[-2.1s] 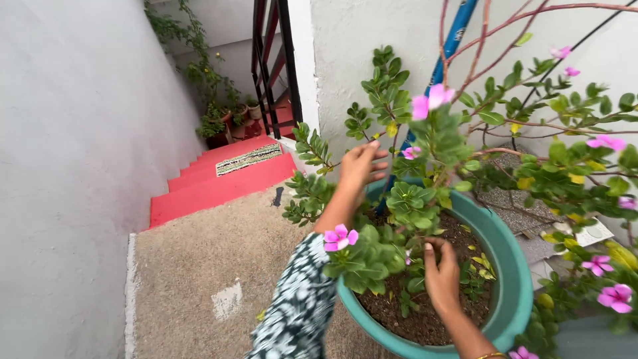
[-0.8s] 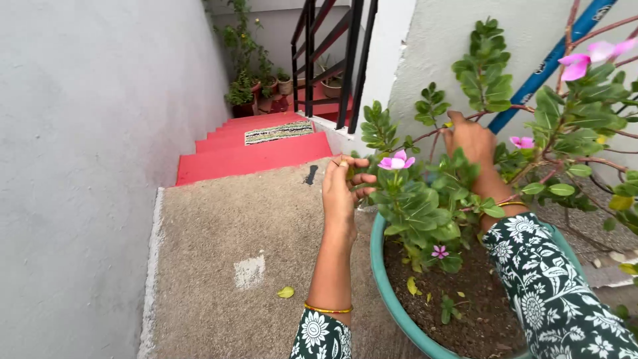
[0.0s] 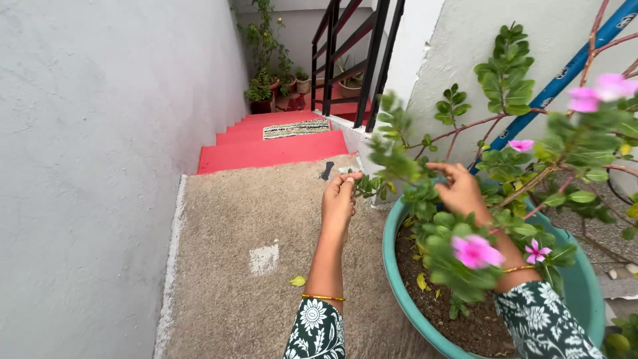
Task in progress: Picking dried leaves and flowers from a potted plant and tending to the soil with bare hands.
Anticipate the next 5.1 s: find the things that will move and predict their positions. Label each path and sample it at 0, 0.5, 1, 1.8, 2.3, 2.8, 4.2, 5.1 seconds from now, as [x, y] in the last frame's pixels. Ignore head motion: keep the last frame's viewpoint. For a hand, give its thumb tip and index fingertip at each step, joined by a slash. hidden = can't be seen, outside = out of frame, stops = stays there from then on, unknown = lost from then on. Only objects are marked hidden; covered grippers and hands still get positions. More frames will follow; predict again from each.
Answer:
bunch of dried yellow leaves: [360, 189] [357, 202] [381, 193] [402, 197] [406, 167] [428, 181] [458, 183] [387, 168]
left hand: [351, 180]/[360, 177] [381, 194]/[374, 194] [405, 179]/[407, 184] [428, 184]/[429, 185] [401, 172]/[409, 178] [449, 173]/[442, 169] [481, 184]/[472, 186] [417, 165]/[385, 143]
right hand: [438, 186]/[431, 165] [435, 198]/[432, 184] [430, 184]/[426, 174] [440, 186]/[437, 179] [454, 178]/[453, 173] [475, 187]/[469, 180] [499, 184]/[490, 177] [435, 212]/[428, 203]

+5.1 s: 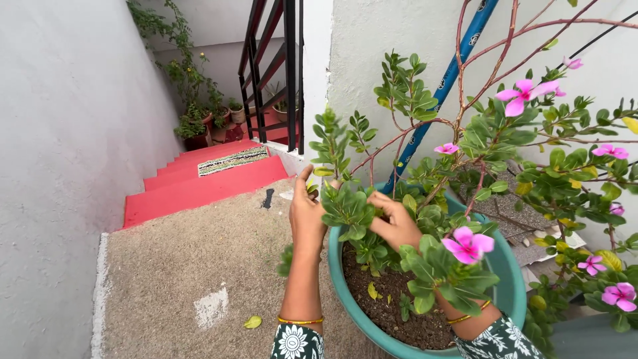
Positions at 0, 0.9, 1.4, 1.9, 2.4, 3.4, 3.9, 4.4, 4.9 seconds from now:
bunch of dried yellow leaves: [313, 189] [325, 168] hidden hidden hidden hidden hidden hidden hidden
left hand: [338, 182]/[307, 166] [325, 175]/[329, 176] [322, 183]/[331, 186] [314, 178]/[323, 181] [329, 176]/[336, 182] [358, 198]/[360, 201] [339, 188]/[347, 202] [337, 173]/[342, 180] [312, 183]/[313, 197]
right hand: [365, 222]/[357, 215] [380, 183]/[382, 171] [390, 159]/[379, 168] [397, 175]/[382, 186] [386, 181]/[377, 192] [395, 168]/[384, 179] [404, 171]/[392, 184] [399, 184]/[387, 197] [403, 178]/[396, 172]

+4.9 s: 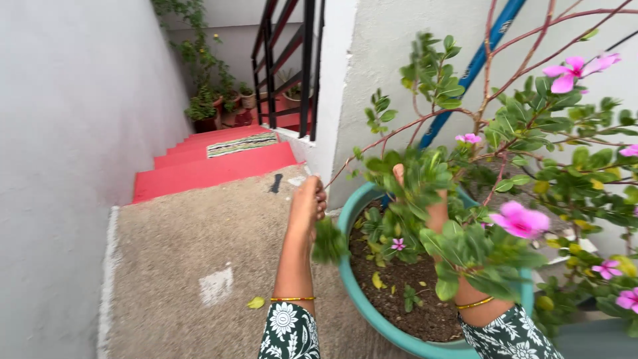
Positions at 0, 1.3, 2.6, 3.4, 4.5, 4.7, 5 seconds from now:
fallen yellow leaf: [255, 302] hidden hidden hidden [212, 278] [219, 278] [218, 280]
bunch of dried yellow leaves: hidden hidden [301, 210] [273, 273] hidden hidden hidden
left hand: [318, 177]/[318, 191] [291, 215]/[295, 221] [245, 183]/[271, 192] [242, 195]/[260, 190] [145, 285]/[163, 276] [127, 286]/[156, 278] [113, 284]/[147, 276]
right hand: [412, 177]/[404, 170] [322, 213]/[326, 204] [304, 200]/[294, 194] [274, 262]/[267, 270] [234, 284]/[226, 276] [227, 282]/[224, 269] [228, 277]/[233, 271]

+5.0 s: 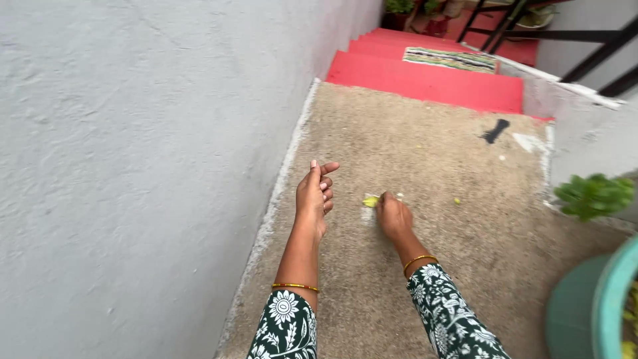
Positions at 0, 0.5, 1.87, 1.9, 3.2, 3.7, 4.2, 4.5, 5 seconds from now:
bunch of dried yellow leaves: hidden [392, 213] hidden hidden hidden outside [621, 304] [611, 303] [596, 301]
left hand: [315, 161]/[338, 168] [321, 162]/[343, 171] outside outside [599, 292]/[586, 271] [591, 287]/[584, 272] [584, 286]/[586, 255] [596, 290]/[605, 257] [561, 278]/[567, 259]
right hand: [377, 204]/[382, 201] [376, 208]/[393, 205] outside/[617, 298] outside/[625, 305] [634, 298]/[621, 289] outside/[631, 293] [593, 274]/[589, 264] [586, 266]/[579, 257] [592, 293]/[589, 288]

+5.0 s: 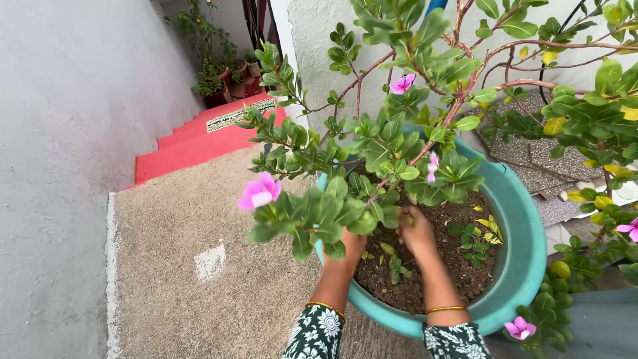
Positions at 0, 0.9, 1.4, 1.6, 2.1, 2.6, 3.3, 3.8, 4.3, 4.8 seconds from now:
bunch of dried yellow leaves: [406, 219] hidden hidden hidden [476, 146] [432, 115] [434, 184] [437, 241] [438, 252] [440, 263]
left hand: [359, 222]/[356, 206] [369, 231]/[366, 216] [371, 220]/[366, 204] [377, 223]/[363, 205] [367, 227]/[354, 212] [364, 226]/[359, 214] [361, 215]/[349, 200] [358, 227]/[340, 211] [364, 228]/[352, 214] [438, 237]/[395, 199]
right hand: [397, 216]/[400, 213] [415, 200]/[414, 204] [414, 202]/[416, 202] [431, 200]/[432, 202] [454, 138]/[448, 139] [422, 135]/[418, 132] [414, 159]/[401, 145] [430, 216]/[427, 215] [408, 210]/[412, 206] [425, 250]/[423, 258]

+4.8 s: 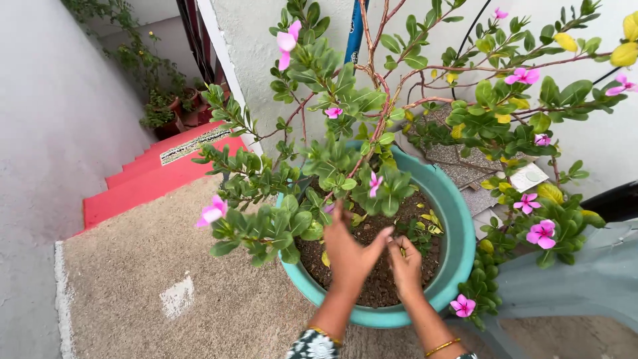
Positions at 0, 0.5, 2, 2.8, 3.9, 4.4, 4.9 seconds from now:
bunch of dried yellow leaves: [403, 251] [396, 248] hidden [390, 212] [406, 168] [389, 167] [375, 166]
left hand: [390, 227]/[350, 199] [336, 204]/[326, 198] [363, 160]/[352, 162] [376, 244]/[378, 240] [384, 249]/[383, 242] [384, 246]/[384, 243] [377, 243]/[377, 236]
right hand: [388, 242]/[387, 250] [382, 238]/[383, 224] [348, 231]/[346, 205] [383, 196]/[386, 185] [405, 152]/[405, 150] [367, 162]/[365, 166] [379, 144]/[374, 149]

